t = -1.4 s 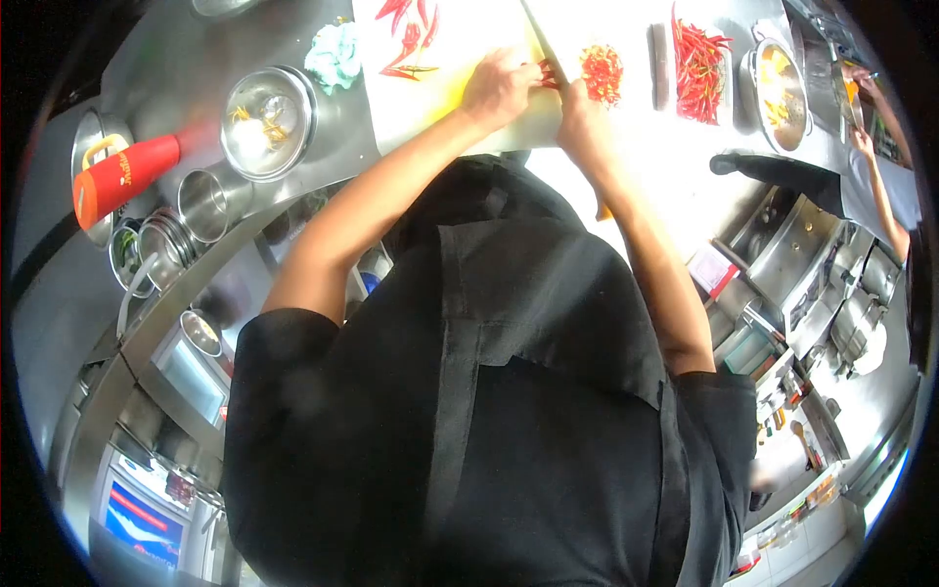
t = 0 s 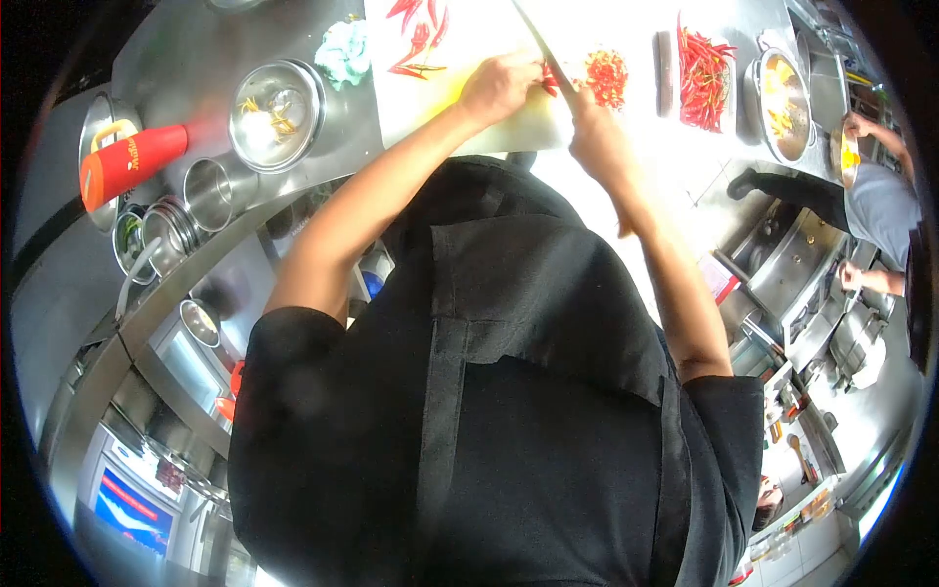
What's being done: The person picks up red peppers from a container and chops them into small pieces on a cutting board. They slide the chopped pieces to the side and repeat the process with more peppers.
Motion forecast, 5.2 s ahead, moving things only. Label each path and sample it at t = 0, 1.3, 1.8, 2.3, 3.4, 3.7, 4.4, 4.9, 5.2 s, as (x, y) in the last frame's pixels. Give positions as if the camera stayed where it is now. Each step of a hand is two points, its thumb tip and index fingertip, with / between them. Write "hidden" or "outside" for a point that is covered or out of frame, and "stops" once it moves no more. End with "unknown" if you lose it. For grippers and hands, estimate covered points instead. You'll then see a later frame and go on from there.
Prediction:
large kitchen knife: (549, 56) (545, 48) (539, 45) (536, 33) (551, 53) (547, 46) (555, 54) (591, 86) (624, 107)
left hand: (538, 78)/(545, 76) (526, 72)/(526, 68) (526, 73)/(528, 67) (534, 71)/(543, 63) (534, 72)/(536, 62) (534, 77)/(543, 67) (539, 92)/(539, 68) (519, 87)/(503, 75) (527, 53)/(516, 59)
right hand: (580, 112)/(580, 102) (568, 93)/(565, 76) (564, 98)/(559, 73) (565, 98)/(565, 75) (571, 97)/(568, 74) (575, 99)/(567, 67) (576, 94)/(565, 67) (594, 131)/(607, 106) (625, 166)/(637, 149)

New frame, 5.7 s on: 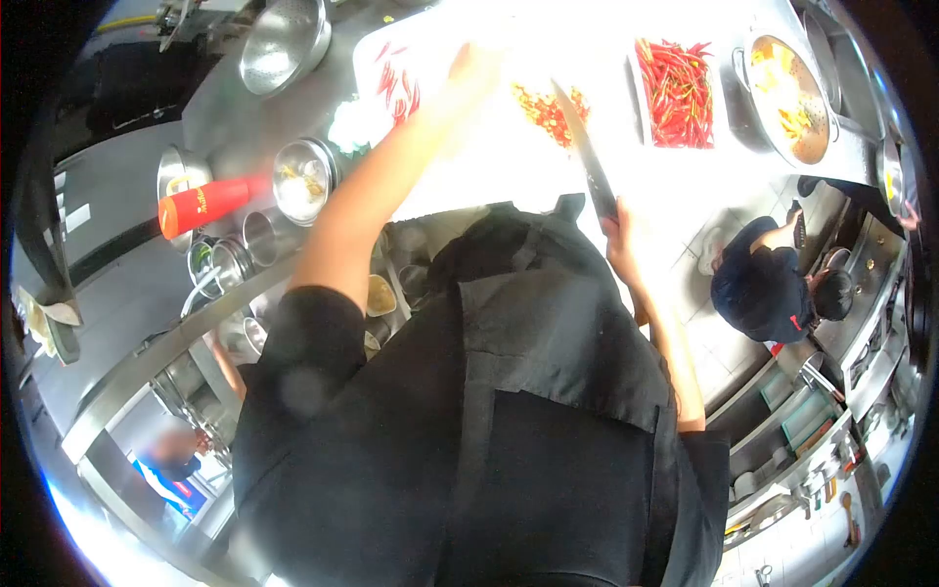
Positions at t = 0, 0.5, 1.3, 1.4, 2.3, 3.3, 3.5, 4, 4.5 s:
large kitchen knife: (585, 150) (521, 171) (544, 119) (523, 123) (539, 110) (519, 110) (509, 103) (518, 120) (505, 102)
bunch of red chili peppers: (403, 100) (403, 100) (403, 100) (403, 100) (402, 83) (477, 124) (490, 125) (495, 135) (499, 134)
left hand: (508, 58)/(509, 54) (533, 30)/(538, 27) (397, 47)/(402, 38) (402, 43)/(408, 37) (416, 95)/(416, 85) (476, 129)/(476, 120) (485, 136)/(485, 123) (499, 139)/(500, 131) (495, 137)/(502, 131)
right hand: (604, 221)/(616, 198) (558, 229)/(566, 218) (569, 177)/(575, 158) (555, 177)/(561, 157) (564, 161)/(569, 154) (549, 157)/(554, 141) (545, 155)/(547, 130) (542, 155)/(542, 135) (543, 147)/(541, 134)

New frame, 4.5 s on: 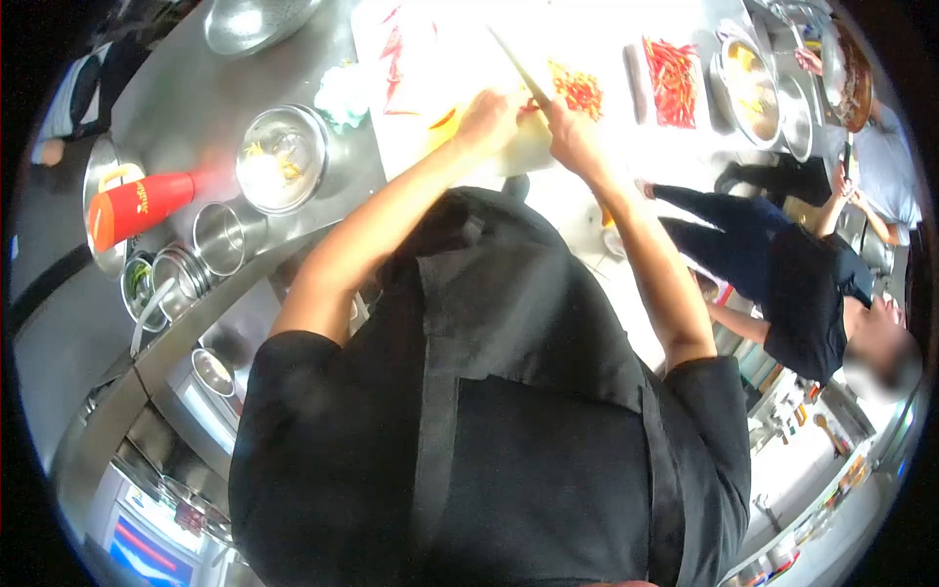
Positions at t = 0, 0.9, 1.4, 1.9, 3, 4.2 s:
large kitchen knife: (527, 78) (521, 83) (523, 85) (519, 86) (547, 81) (533, 82)
right hand: (563, 122)/(561, 111) (548, 131)/(546, 119) (542, 126)/(539, 112) (534, 118)/(531, 101) (574, 128)/(559, 92) (548, 125)/(546, 111)

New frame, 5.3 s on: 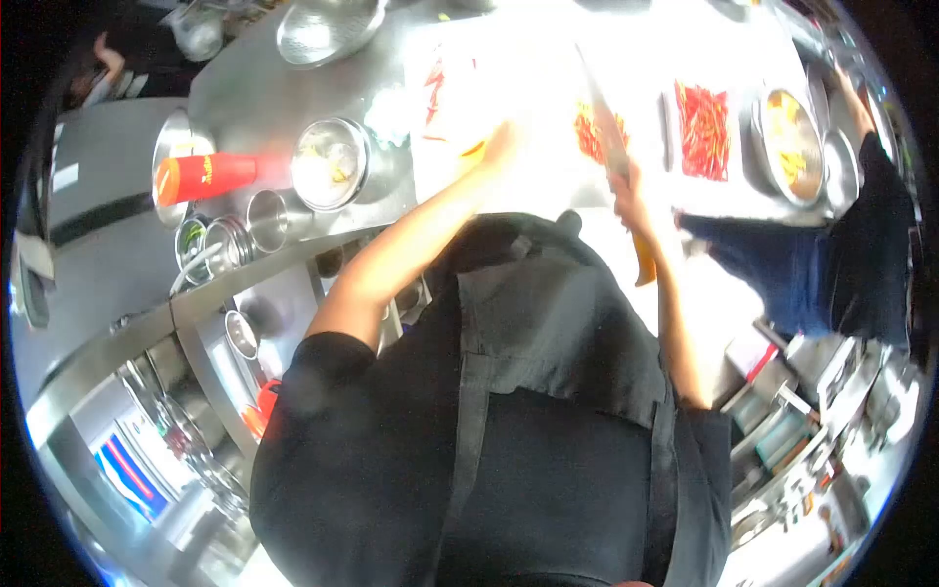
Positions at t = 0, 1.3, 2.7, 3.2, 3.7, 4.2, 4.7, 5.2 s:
large kitchen knife: (605, 117) (569, 129) (595, 144) (576, 137) (563, 117) (557, 122) (562, 120) (550, 121)
left hand: (560, 146)/(557, 128) (542, 164)/(543, 150) (560, 162)/(558, 148) (544, 160)/(553, 148) (546, 154)/(552, 145) (537, 153)/(551, 146) (536, 157)/(549, 155) (535, 157)/(547, 155)
right hand: (611, 176)/(622, 153) (599, 178)/(602, 161) (613, 180)/(615, 155) (596, 178)/(593, 157) (593, 166)/(591, 150) (587, 178)/(586, 167) (584, 171)/(584, 156) (574, 177)/(573, 162)

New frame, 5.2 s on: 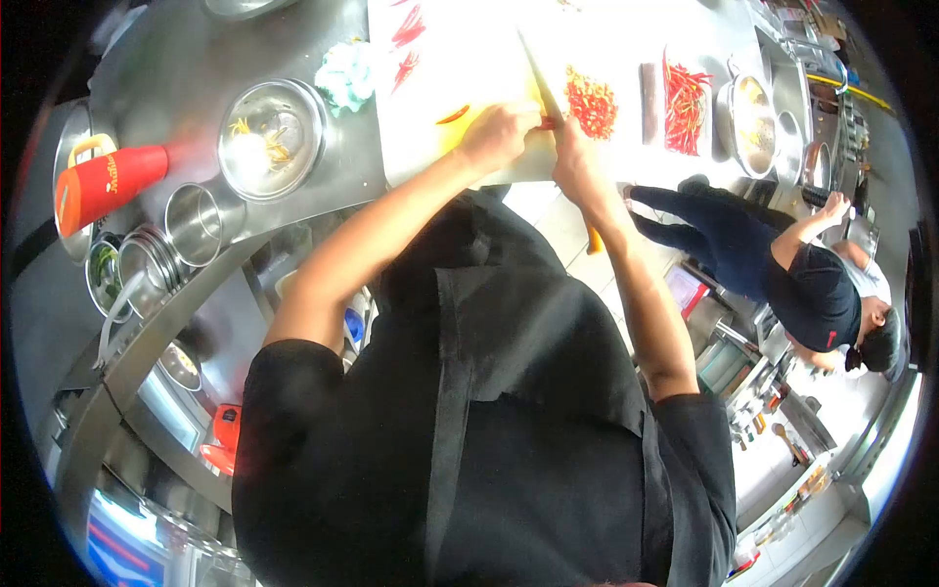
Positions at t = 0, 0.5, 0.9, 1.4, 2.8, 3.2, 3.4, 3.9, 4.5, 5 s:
large kitchen knife: (544, 88) (555, 103) (542, 95) (545, 99) (566, 109) (557, 97) (546, 85) (539, 81) (613, 102) (551, 107)
left hand: (532, 127)/(544, 125) (534, 125)/(546, 123) (532, 129)/(540, 125) (529, 128)/(537, 129) (541, 123)/(542, 115) (538, 119)/(548, 116) (535, 119)/(547, 114) (535, 123)/(541, 119) (552, 52)/(547, 53) (451, 101)/(449, 93)
right hand: (569, 149)/(567, 133) (574, 153)/(572, 138) (565, 153)/(564, 138) (565, 150)/(562, 136) (582, 163)/(581, 150) (571, 148)/(570, 132) (562, 139)/(565, 124) (555, 147)/(555, 129) (605, 149)/(608, 137) (580, 160)/(581, 143)

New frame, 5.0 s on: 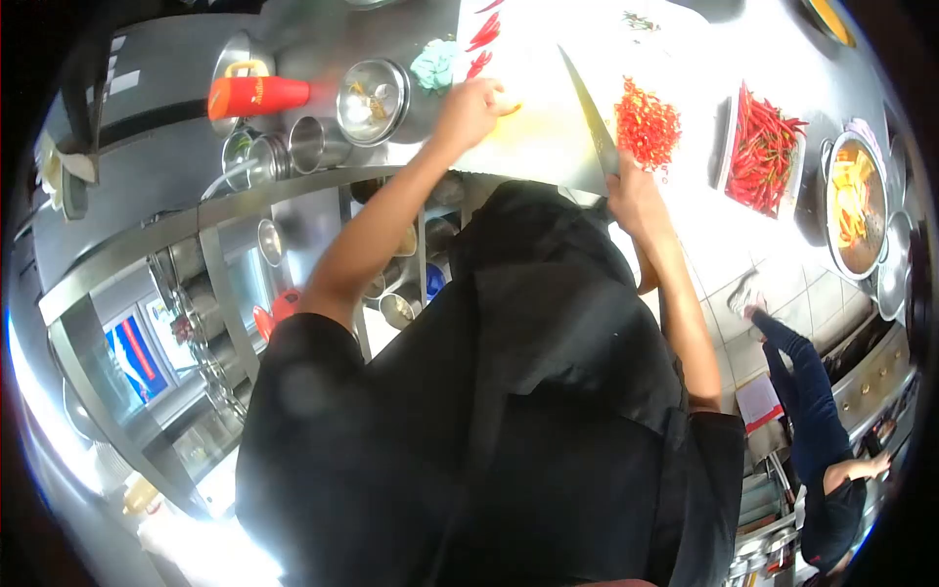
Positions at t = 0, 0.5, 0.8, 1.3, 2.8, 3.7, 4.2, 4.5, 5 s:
large kitchen knife: (593, 117) (618, 110) (601, 115) (583, 126) (583, 88) (588, 106) (598, 107) (599, 129) (588, 110)
small orange-red chili pepper: (508, 109) (576, 121) (580, 133) hidden hidden hidden hidden hidden hidden
bunch of red chili peppers: (478, 65) (478, 65) (478, 65) (478, 65) (478, 65) (478, 65) (493, 31) (473, 44) (490, 30)
left hand: (499, 99)/(500, 92) (560, 120)/(561, 117) (562, 133)/(572, 132) (567, 137)/(573, 134) (564, 131)/(567, 133) (572, 118)/(576, 118) (490, 38)/(495, 34) (473, 69)/(468, 61) (475, 50)/(471, 46)
right hand: (614, 177)/(623, 160) (634, 173)/(640, 165) (614, 173)/(620, 160) (592, 155)/(606, 146) (588, 159)/(595, 150) (593, 150)/(602, 134) (614, 171)/(622, 156) (599, 172)/(602, 161) (613, 180)/(615, 164)

